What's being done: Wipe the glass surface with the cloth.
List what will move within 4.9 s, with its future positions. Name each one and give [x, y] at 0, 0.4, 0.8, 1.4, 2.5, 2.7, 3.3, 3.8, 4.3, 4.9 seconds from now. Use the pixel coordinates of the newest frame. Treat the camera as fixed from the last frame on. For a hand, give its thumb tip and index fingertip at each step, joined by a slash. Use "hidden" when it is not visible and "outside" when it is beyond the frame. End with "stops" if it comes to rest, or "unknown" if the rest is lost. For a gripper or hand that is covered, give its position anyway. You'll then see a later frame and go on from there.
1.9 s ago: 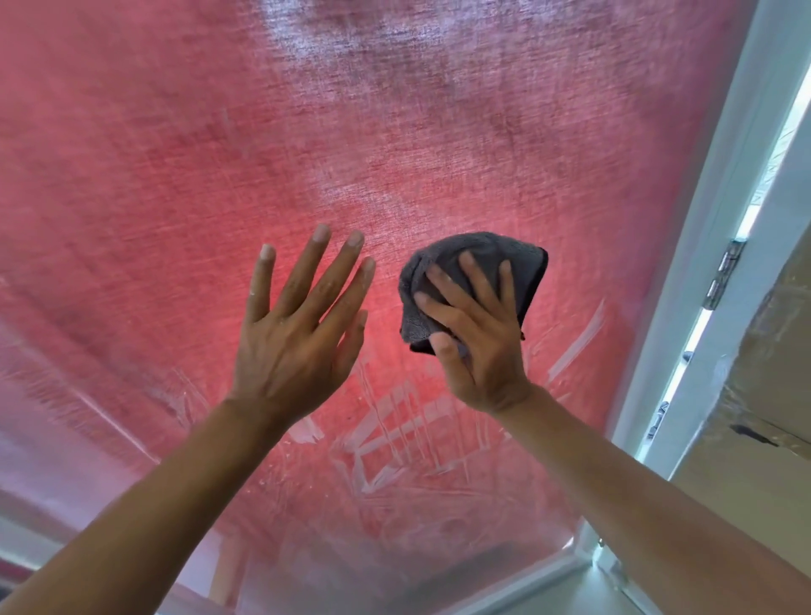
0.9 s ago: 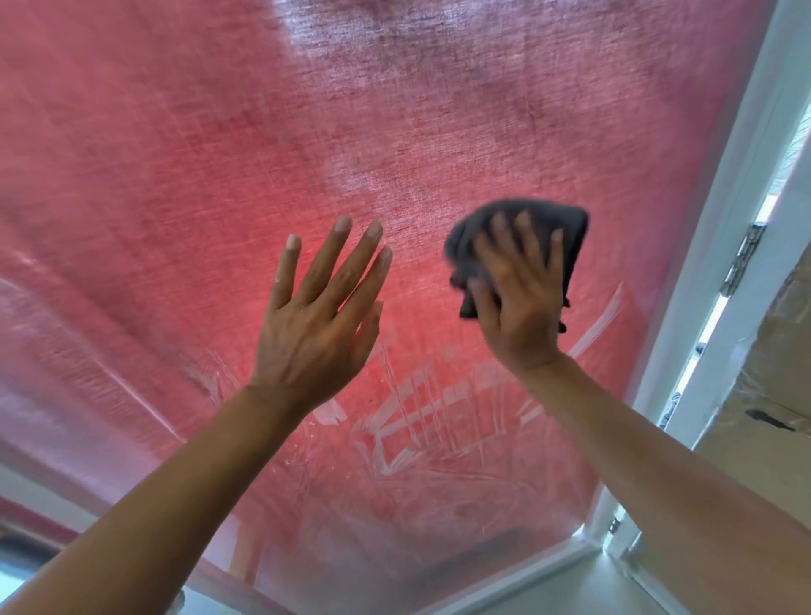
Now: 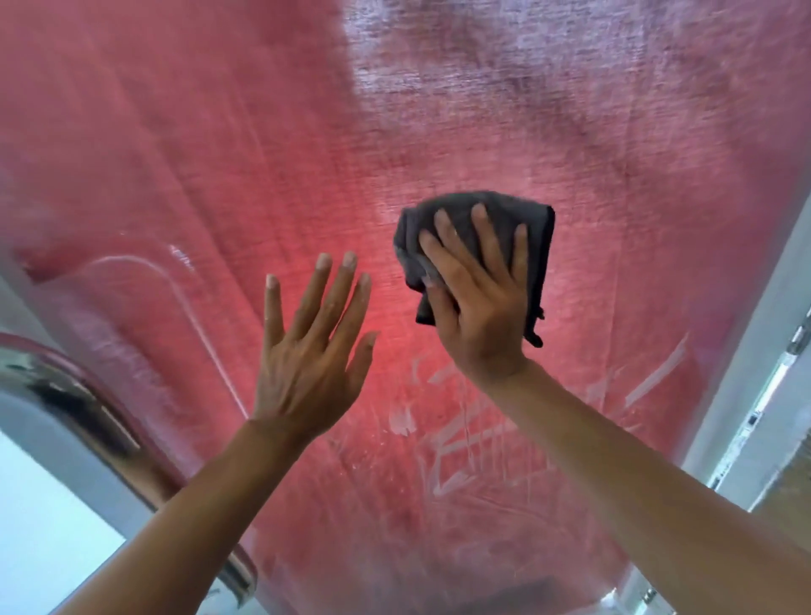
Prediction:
dark gray cleaning cloth: [476, 260] [432, 305] [393, 286] [362, 339] [299, 316] [317, 349] [369, 414] [399, 357] [537, 276] [601, 263]
left hand: [364, 321]/[353, 268] [350, 341]/[325, 290] [339, 391]/[252, 365] [334, 395]/[247, 369] [259, 411]/[214, 382] [258, 414]/[211, 385] [260, 417]/[214, 388] [281, 395]/[247, 353] [330, 344]/[315, 295] [403, 291]/[406, 235]
right hand: [433, 261]/[432, 225] [393, 331]/[369, 304] [368, 313]/[345, 309] [345, 370]/[319, 366] [272, 345]/[250, 336] [296, 377]/[274, 371] [358, 432]/[332, 426] [370, 373]/[345, 355] [495, 269]/[493, 242] [563, 251]/[566, 220]

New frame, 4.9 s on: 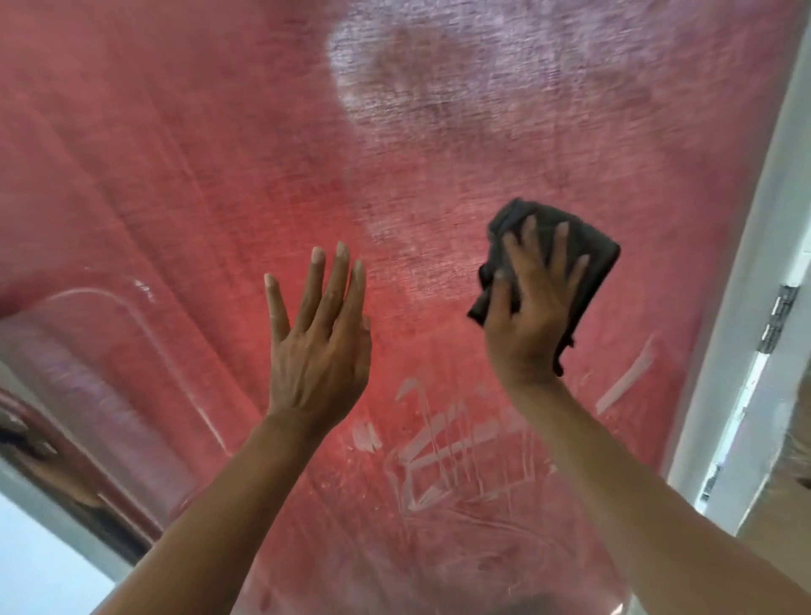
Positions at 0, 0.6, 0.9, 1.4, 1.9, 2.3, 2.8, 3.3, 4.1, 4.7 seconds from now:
dark gray cleaning cloth: [545, 273] [600, 277] [695, 245] [695, 253] [624, 303] [597, 306] [550, 332] [501, 385] [434, 407] [478, 374]
left hand: [352, 311]/[345, 256] [504, 267]/[540, 217] [525, 260]/[541, 214] [561, 277]/[578, 235] [516, 319]/[537, 275] [474, 344]/[486, 299] [421, 363]/[428, 319] [403, 393]/[400, 352] [350, 408]/[337, 369] [338, 421]/[328, 382]
right hand: [508, 263]/[509, 233] [563, 275]/[555, 245] [661, 237]/[664, 207] [655, 249]/[659, 220] [588, 305]/[579, 280] [558, 304]/[548, 281] [511, 334]/[498, 315] [471, 400]/[457, 388] [405, 413]/[390, 398] [443, 365]/[433, 342]

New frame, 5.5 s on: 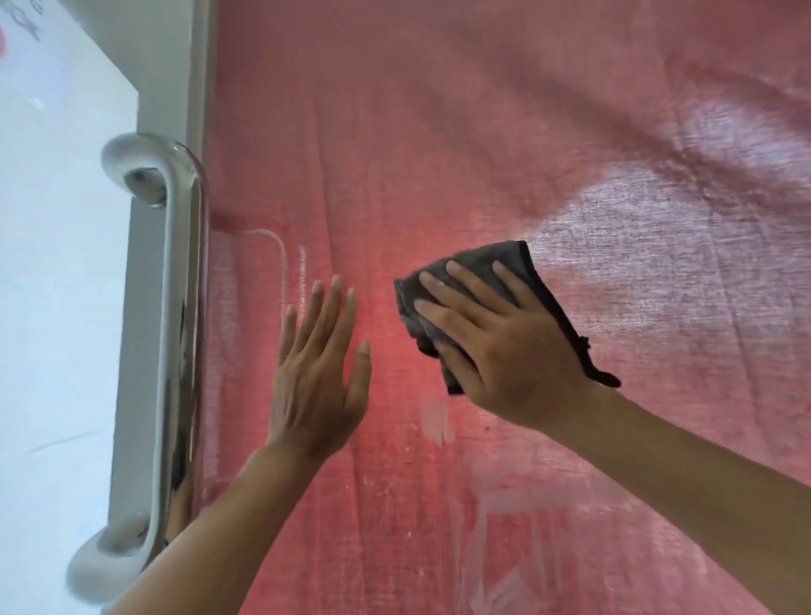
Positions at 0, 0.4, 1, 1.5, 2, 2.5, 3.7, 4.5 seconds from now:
dark gray cleaning cloth: [485, 314] [396, 302] [415, 244] [486, 289] [477, 427] [455, 492] [489, 532] [561, 555]
left hand: [357, 343]/[345, 290] [322, 348]/[306, 298] [320, 353]/[303, 303] [334, 355]/[315, 302] [355, 412]/[349, 354] [323, 490]/[315, 430] [314, 510]/[308, 452] [441, 480]/[434, 421]
right hand: [438, 333]/[423, 296] [359, 323]/[342, 305] [370, 241]/[360, 224] [444, 279]/[437, 254] [435, 439]/[417, 405] [414, 502]/[398, 467] [446, 517]/[432, 483] [522, 550]/[500, 507]

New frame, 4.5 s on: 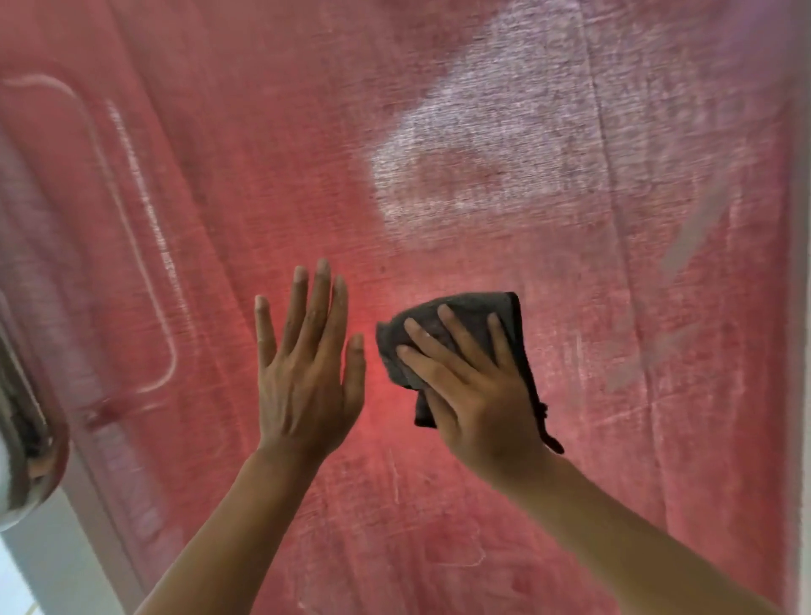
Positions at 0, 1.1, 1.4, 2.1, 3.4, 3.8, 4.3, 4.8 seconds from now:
dark gray cleaning cloth: [463, 359] [629, 238] [658, 246] [701, 191] [733, 172] [757, 160] [743, 156] [752, 227]
left hand: [347, 327]/[329, 273] [523, 242]/[527, 181] [557, 202]/[558, 142] [556, 202]/[561, 141] [581, 184]/[576, 122] [581, 185]/[576, 124] [581, 188]/[577, 127] [596, 227]/[596, 169]
right hand: [430, 365]/[408, 337] [599, 230]/[589, 197] [627, 243]/[610, 215] [665, 171]/[663, 132] [693, 166]/[688, 125] [721, 144]/[718, 108] [705, 137]/[704, 100] [709, 220]/[704, 185]

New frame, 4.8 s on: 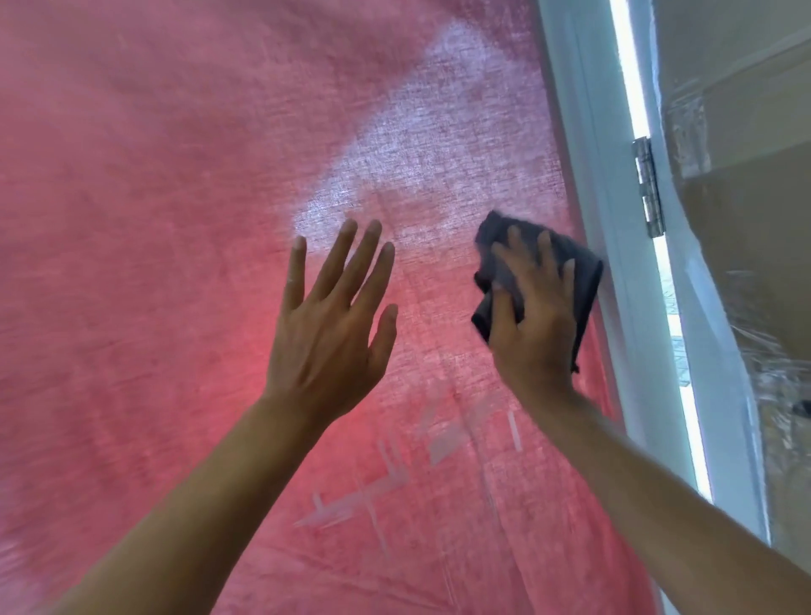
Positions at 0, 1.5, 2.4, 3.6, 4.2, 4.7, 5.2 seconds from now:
dark gray cleaning cloth: [536, 285] [465, 465] [500, 321] [477, 303] [490, 152] [429, 154] [348, 192]
left hand: [387, 298]/[379, 241] [379, 386]/[380, 338] [395, 370]/[391, 319] [346, 289]/[336, 232] [307, 211]/[288, 147] [244, 230]/[224, 166] [147, 287]/[121, 221]
right hand: [501, 280]/[494, 247] [437, 464]/[420, 434] [471, 315]/[464, 283] [450, 300]/[430, 273] [460, 123]/[459, 94] [395, 128]/[392, 95] [306, 171]/[302, 137]

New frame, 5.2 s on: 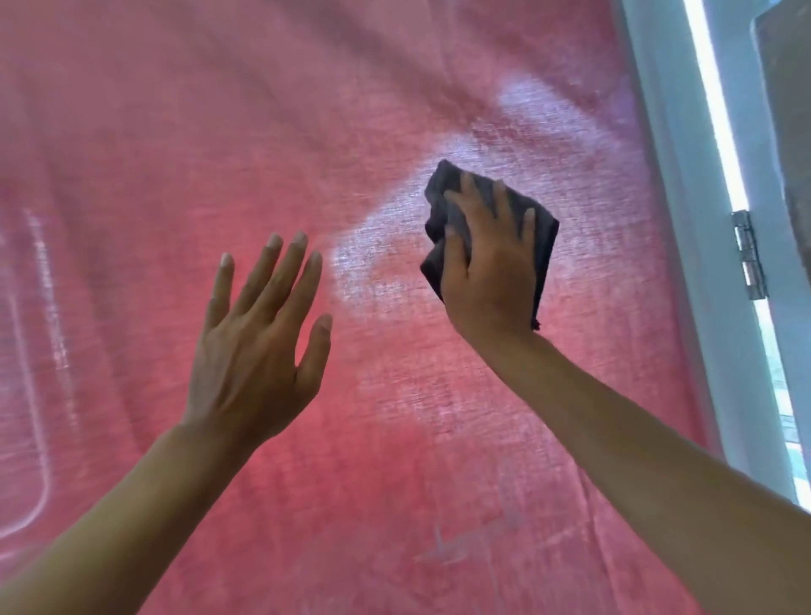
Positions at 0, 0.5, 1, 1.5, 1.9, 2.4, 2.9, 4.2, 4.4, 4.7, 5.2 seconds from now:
dark gray cleaning cloth: [489, 241] [469, 289] [445, 353] [474, 417] [502, 459] [464, 552] [434, 585] [302, 511] [317, 363] [300, 430] [238, 389]
left hand: [317, 311]/[304, 253] [289, 344]/[286, 285] [304, 362]/[295, 304] [365, 423]/[351, 365] [376, 462]/[365, 401] [359, 518]/[347, 454] [309, 567]/[302, 496] [177, 544]/[157, 472] [178, 544]/[157, 473] [176, 547]/[156, 474] [112, 505]/[77, 433]
right hand: [457, 222]/[452, 193] [436, 269]/[439, 234] [409, 347]/[400, 312] [444, 419]/[425, 390] [464, 457]/[448, 422] [429, 553]/[409, 512] [399, 587]/[377, 547] [261, 524]/[241, 491] [267, 351]/[268, 313] [259, 435]/[240, 403] [180, 390]/[174, 358]

